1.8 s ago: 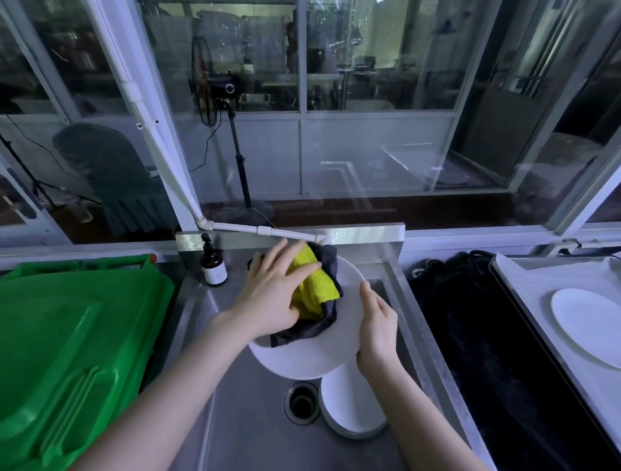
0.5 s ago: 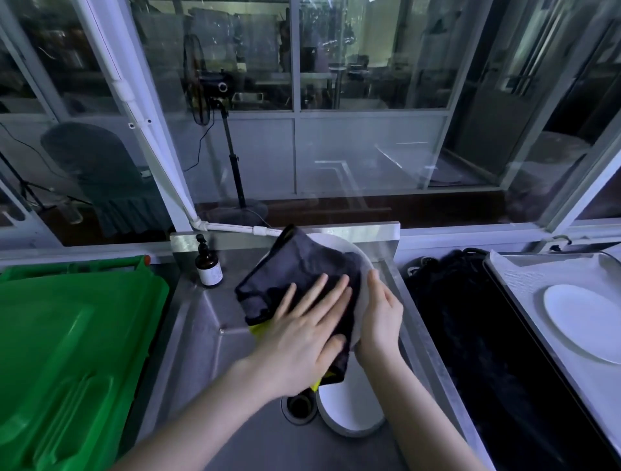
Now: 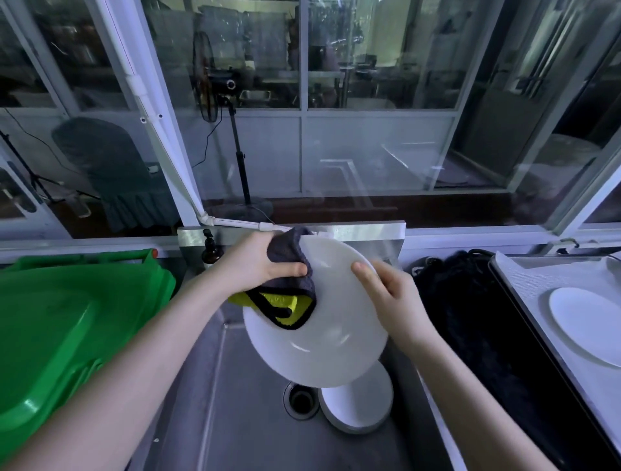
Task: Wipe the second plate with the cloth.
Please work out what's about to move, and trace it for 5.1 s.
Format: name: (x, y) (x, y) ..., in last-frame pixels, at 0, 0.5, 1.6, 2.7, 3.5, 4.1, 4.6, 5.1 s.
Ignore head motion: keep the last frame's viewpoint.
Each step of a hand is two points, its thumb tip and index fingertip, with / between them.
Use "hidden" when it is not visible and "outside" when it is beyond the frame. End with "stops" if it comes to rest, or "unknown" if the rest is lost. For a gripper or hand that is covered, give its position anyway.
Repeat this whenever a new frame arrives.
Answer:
grey and yellow cloth: (284, 286) (280, 295) (267, 299) (274, 298) (271, 306) (272, 301) (276, 316) (265, 318)
white plate: (316, 311) (324, 306) (308, 289) (316, 297) (297, 276) (310, 287) (317, 333) (307, 309)
left hand: (310, 272)/(300, 246) (280, 265)/(278, 271) (265, 266)/(261, 269) (271, 262)/(268, 272) (253, 270)/(253, 284) (267, 266)/(262, 273) (290, 286)/(284, 278) (267, 281)/(260, 284)
right hand: (356, 264)/(359, 292) (364, 253)/(383, 282) (346, 252)/(343, 253) (360, 252)/(363, 287) (354, 250)/(348, 270) (351, 248)/(353, 278) (320, 273)/(365, 289) (339, 256)/(337, 257)

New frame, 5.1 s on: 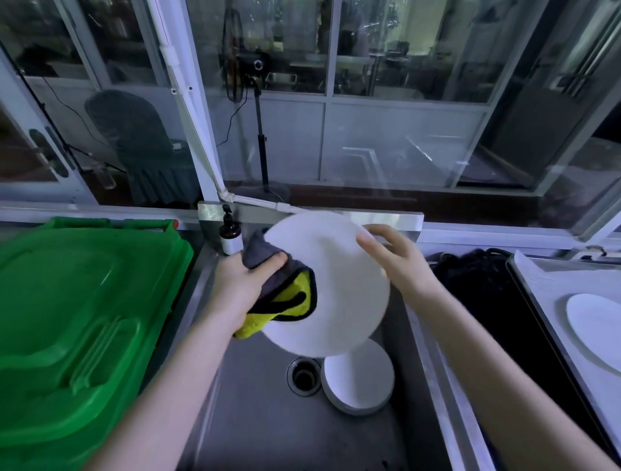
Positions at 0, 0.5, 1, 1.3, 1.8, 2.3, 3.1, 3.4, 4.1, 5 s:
grey and yellow cloth: (278, 288) (287, 282) (279, 290) (288, 281) (282, 290) (279, 298) (252, 250) (312, 239) (314, 223) (331, 269)
white plate: (320, 284) (319, 261) (318, 304) (315, 251) (321, 304) (300, 265) (322, 271) (334, 284) (338, 275) (357, 247)
left hand: (284, 253)/(277, 256) (273, 248)/(267, 263) (299, 261)/(290, 251) (268, 250)/(263, 266) (299, 260)/(291, 255) (265, 272)/(262, 281) (234, 225)/(237, 228) (341, 262)/(331, 222) (319, 238)/(316, 209) (374, 307)/(370, 260)
right hand: (356, 234)/(353, 236) (368, 232)/(360, 263) (324, 246)/(357, 269) (369, 232)/(351, 259) (324, 244)/(356, 268) (346, 254)/(340, 253) (329, 276)/(324, 280) (344, 242)/(331, 263) (374, 238)/(354, 253) (410, 230)/(377, 240)

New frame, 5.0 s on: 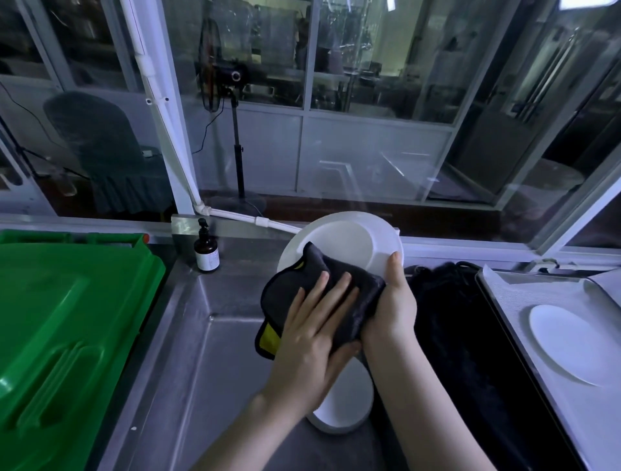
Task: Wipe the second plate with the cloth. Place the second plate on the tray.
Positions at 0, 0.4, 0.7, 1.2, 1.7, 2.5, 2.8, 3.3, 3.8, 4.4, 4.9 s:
grey and yellow cloth: (315, 291) (303, 302) (315, 281) (321, 289) (304, 317) (345, 351) (337, 379) (375, 373) (481, 356) (534, 344) (528, 341)
white plate: (340, 267) (337, 285) (329, 272) (335, 273) (355, 290) (373, 307) (380, 321) (425, 329) (569, 349) (596, 346) (577, 344)
left hand: (359, 329)/(354, 282) (309, 273)/(296, 244) (348, 297)/(344, 253) (349, 317)/(345, 273) (303, 283)/(301, 252) (324, 280)/(342, 295) (347, 321)/(341, 316) (396, 314)/(382, 307) (517, 334)/(509, 323) (551, 331)/(545, 325) (541, 332)/(533, 324)
right hand: (391, 251)/(359, 259) (369, 261)/(347, 273) (366, 258)/(343, 262) (376, 259)/(352, 265) (403, 263)/(372, 273) (387, 336)/(374, 316) (379, 374)/(367, 339) (482, 347)/(476, 341) outside outside outside/(613, 353)

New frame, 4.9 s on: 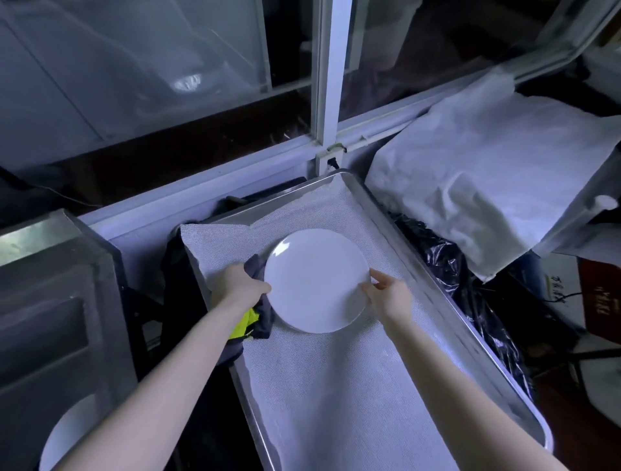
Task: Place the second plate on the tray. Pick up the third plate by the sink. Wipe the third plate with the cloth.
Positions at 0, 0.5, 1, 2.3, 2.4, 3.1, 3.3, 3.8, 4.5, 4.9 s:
grey and yellow cloth: (248, 313) (239, 318) (194, 334) outside outside outside outside outside outside outside
white plate: (70, 431) (70, 431) (70, 431) (79, 450) (85, 446) outside outside outside outside outside
left hand: (267, 289)/(257, 283) (261, 288)/(249, 281) (206, 297)/(192, 289) outside outside outside outside outside outside outside
right hand: (365, 286)/(357, 271) (364, 287)/(355, 282) (334, 280)/(336, 259) (96, 456)/(123, 413) (101, 452)/(129, 412) (81, 448)/(87, 431) (25, 460)/(25, 442) outside outside outside

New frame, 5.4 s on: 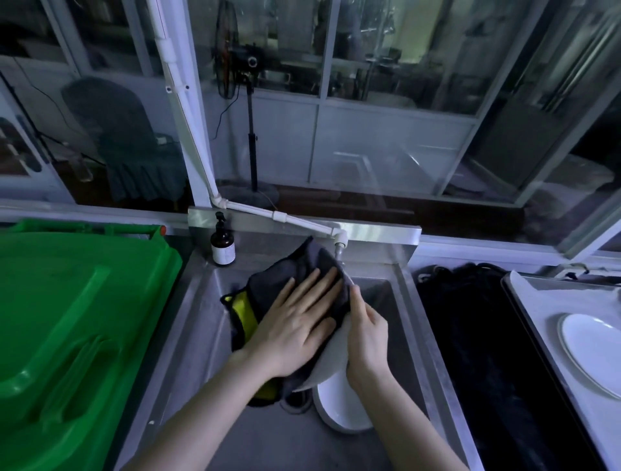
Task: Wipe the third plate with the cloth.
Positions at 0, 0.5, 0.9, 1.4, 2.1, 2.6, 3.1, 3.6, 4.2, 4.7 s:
grey and yellow cloth: (281, 306) (327, 309) (313, 318) (320, 286) (325, 329) (326, 327) (326, 327) (337, 308) (334, 320) (332, 329)
white plate: (315, 330) (345, 294) (372, 293) (362, 323) (369, 325) (367, 331) (372, 329) (358, 282) (365, 304) (362, 319)
left hand: (330, 318)/(338, 280) (373, 328)/(378, 285) (341, 302)/(334, 263) (377, 294)/(377, 245) (335, 263)/(327, 251) (367, 274)/(345, 255) (346, 289)/(337, 260) (310, 268)/(301, 266) (317, 271)/(310, 256) (324, 283)/(318, 259)
right hand: (351, 283)/(337, 317) (398, 265)/(377, 288) (422, 254)/(412, 287) (393, 272)/(378, 304) (385, 276)/(388, 294) (377, 276)/(386, 296) (389, 278)/(391, 294) (403, 276)/(397, 276) (397, 250)/(414, 280) (387, 260)/(396, 284)

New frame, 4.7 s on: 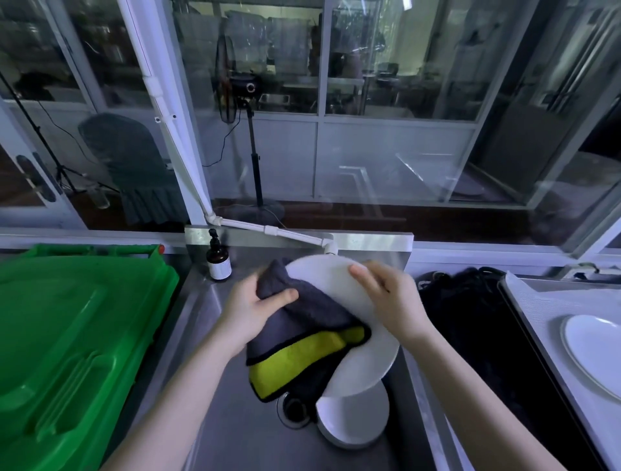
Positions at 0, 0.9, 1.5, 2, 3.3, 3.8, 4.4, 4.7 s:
grey and yellow cloth: (303, 335) (294, 312) (306, 313) (294, 321) (285, 323) (289, 317) (307, 314) (271, 309)
white plate: (332, 324) (319, 290) (321, 283) (327, 319) (320, 319) (307, 291) (314, 269) (287, 269)
left hand: (295, 290)/(288, 268) (277, 263)/(269, 259) (273, 273)/(270, 271) (299, 276)/(290, 258) (300, 280)/(295, 257) (262, 275)/(258, 271) (277, 284)/(272, 281) (247, 272)/(244, 269)
right hand: (352, 265)/(364, 289) (363, 251)/(358, 258) (375, 262)/(357, 280) (335, 258)/(348, 277) (310, 263)/(346, 277) (347, 257)/(345, 271) (370, 262)/(350, 271) (340, 310)/(346, 272)

